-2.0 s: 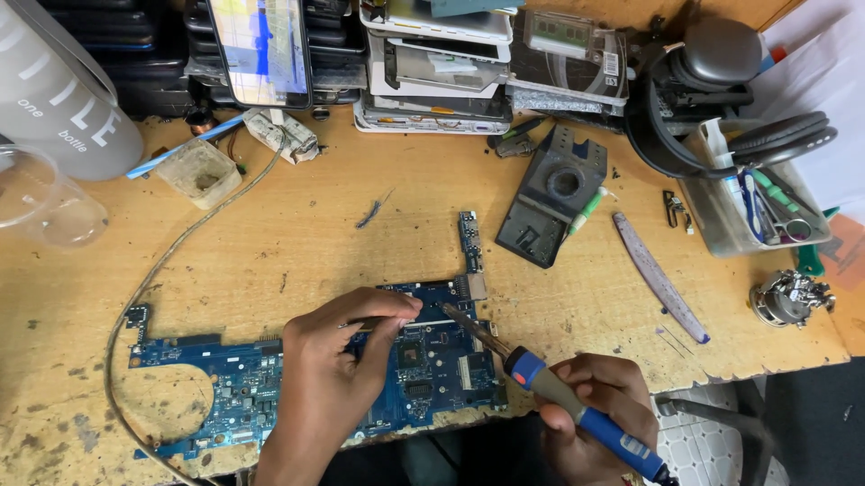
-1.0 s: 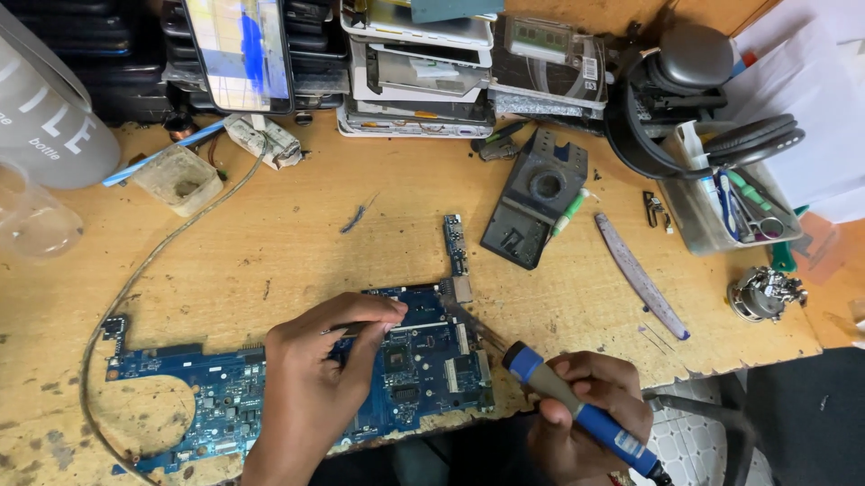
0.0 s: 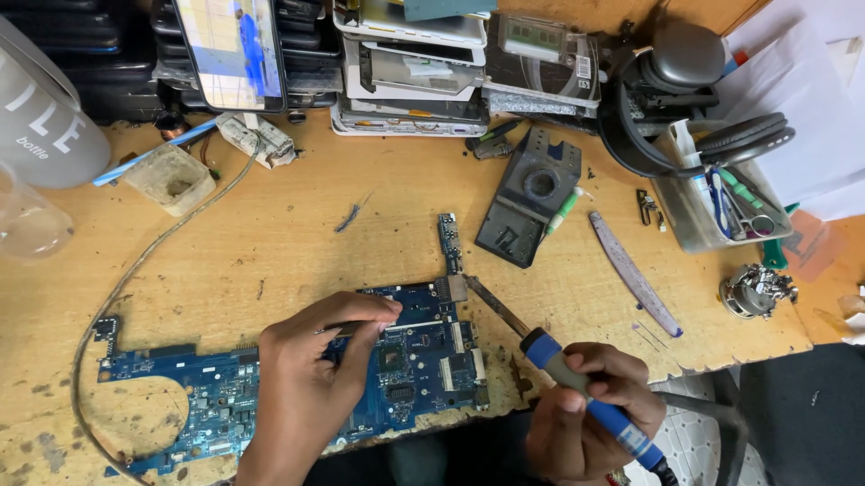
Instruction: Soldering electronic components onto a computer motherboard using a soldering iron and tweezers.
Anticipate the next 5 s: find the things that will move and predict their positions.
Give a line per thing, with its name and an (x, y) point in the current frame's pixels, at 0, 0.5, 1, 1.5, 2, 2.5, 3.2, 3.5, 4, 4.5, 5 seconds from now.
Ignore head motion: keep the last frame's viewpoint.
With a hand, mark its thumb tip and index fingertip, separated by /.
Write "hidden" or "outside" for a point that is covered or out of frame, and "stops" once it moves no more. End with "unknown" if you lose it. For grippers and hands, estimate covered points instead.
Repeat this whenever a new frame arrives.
blue and grey soldering iron: (560, 367) (541, 374) stops
right hand: (574, 385)/(602, 392) (558, 389)/(584, 388) (551, 388)/(576, 383) (547, 387)/(574, 382) (553, 386)/(581, 379) (548, 389)/(583, 383) (544, 389)/(583, 383) stops

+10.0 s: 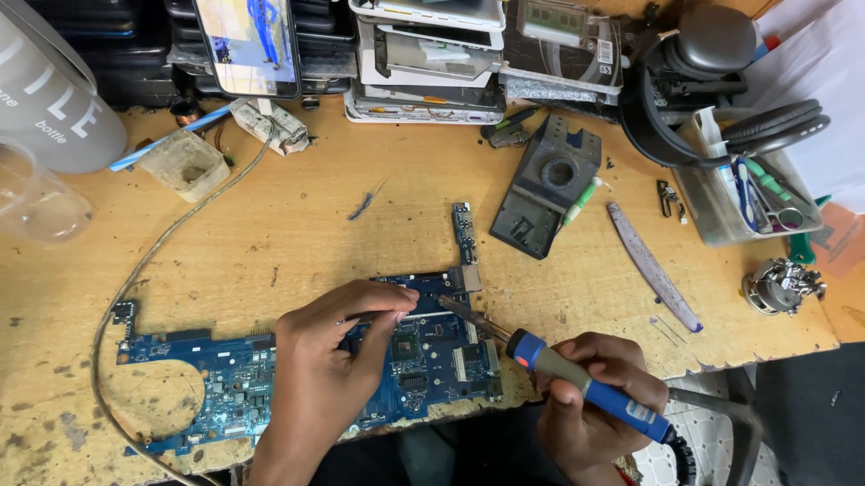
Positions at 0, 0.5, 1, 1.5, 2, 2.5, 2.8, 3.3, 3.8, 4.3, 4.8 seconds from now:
blue and grey soldering iron: (553, 363) (549, 362) (549, 362) (549, 362) (550, 364) (553, 362) (550, 362) (552, 361) (551, 363) (570, 351) (545, 348)
left hand: (398, 309)/(413, 303) (397, 311)/(412, 302) (399, 311)/(412, 300) (397, 311)/(412, 302) (398, 311)/(411, 300) (397, 308)/(411, 302) (397, 311)/(410, 300) (397, 311)/(412, 302) (396, 311)/(411, 301) (394, 310)/(407, 301) (390, 302)/(393, 275)
right hand: (564, 384)/(602, 375) (559, 383)/(601, 375) (557, 384)/(599, 376) (558, 383)/(599, 376) (558, 383)/(600, 376) (562, 383)/(606, 376) (559, 383)/(600, 374) (562, 380)/(602, 373) (561, 380)/(602, 373) (580, 370)/(614, 371) (538, 374)/(576, 364)

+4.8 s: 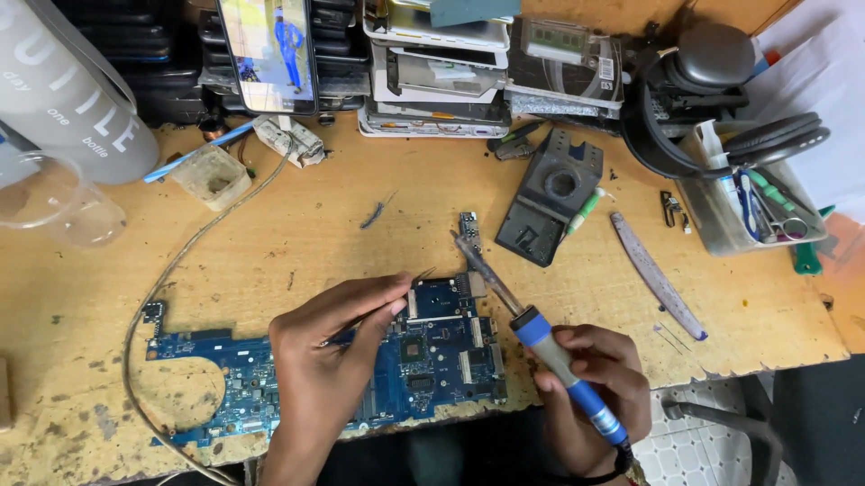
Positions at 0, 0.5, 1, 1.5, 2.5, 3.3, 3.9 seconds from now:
blue and grey soldering iron: (547, 351) (517, 374) (598, 310) (606, 307) (568, 327) (549, 344) (550, 346)
black tweezers: (377, 309) (363, 305) (349, 298) (357, 303) (350, 296) (361, 308) (360, 303)
left hand: (400, 305)/(403, 280) (385, 300)/(387, 279) (373, 288)/(376, 272) (381, 290)/(383, 277) (390, 297)/(373, 288) (396, 301)/(384, 299) (395, 301)/(381, 295)
right hand: (541, 376)/(578, 367) (512, 396)/(535, 393) (638, 331)/(633, 329) (649, 318)/(633, 314) (597, 346)/(600, 332) (567, 370)/(568, 354) (574, 370)/(570, 351)

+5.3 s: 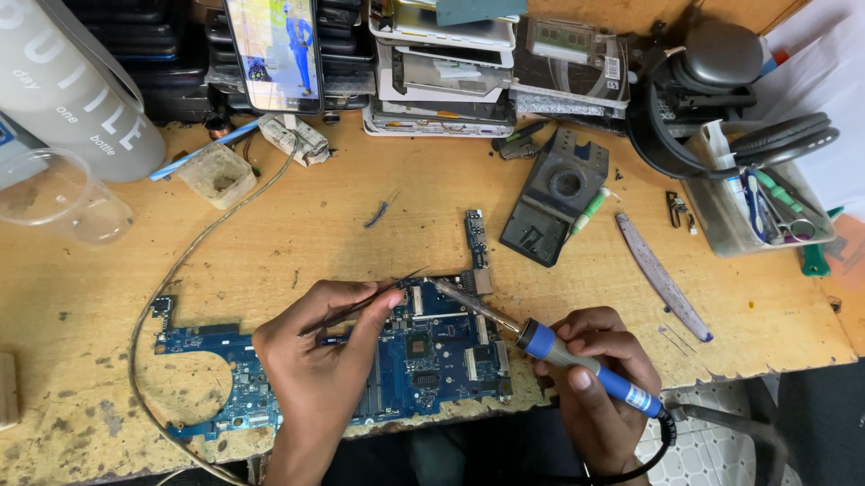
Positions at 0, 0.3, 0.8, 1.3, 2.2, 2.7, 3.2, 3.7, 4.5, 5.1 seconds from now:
blue and grey soldering iron: (551, 348) (554, 347) (553, 341) (545, 343) (539, 345) (569, 338) (579, 344) (570, 343) stops
black tweezers: (361, 304) (362, 305) (362, 307) (370, 313) (378, 317) (378, 306) (391, 313) stops
left hand: (396, 300)/(380, 296) (396, 300)/(384, 297) (397, 303)/(383, 300) (410, 303)/(401, 301) (411, 308)/(404, 308) (404, 302)/(403, 296) (418, 307)/(423, 306) stops
right hand: (575, 371)/(573, 353) (576, 369)/(574, 352) (570, 361)/(570, 348) (567, 366)/(562, 347) (549, 372)/(542, 351) (553, 350)/(572, 344) (585, 350)/(597, 344) (572, 348)/(589, 342) (567, 355)/(579, 350) (574, 355)/(585, 347)

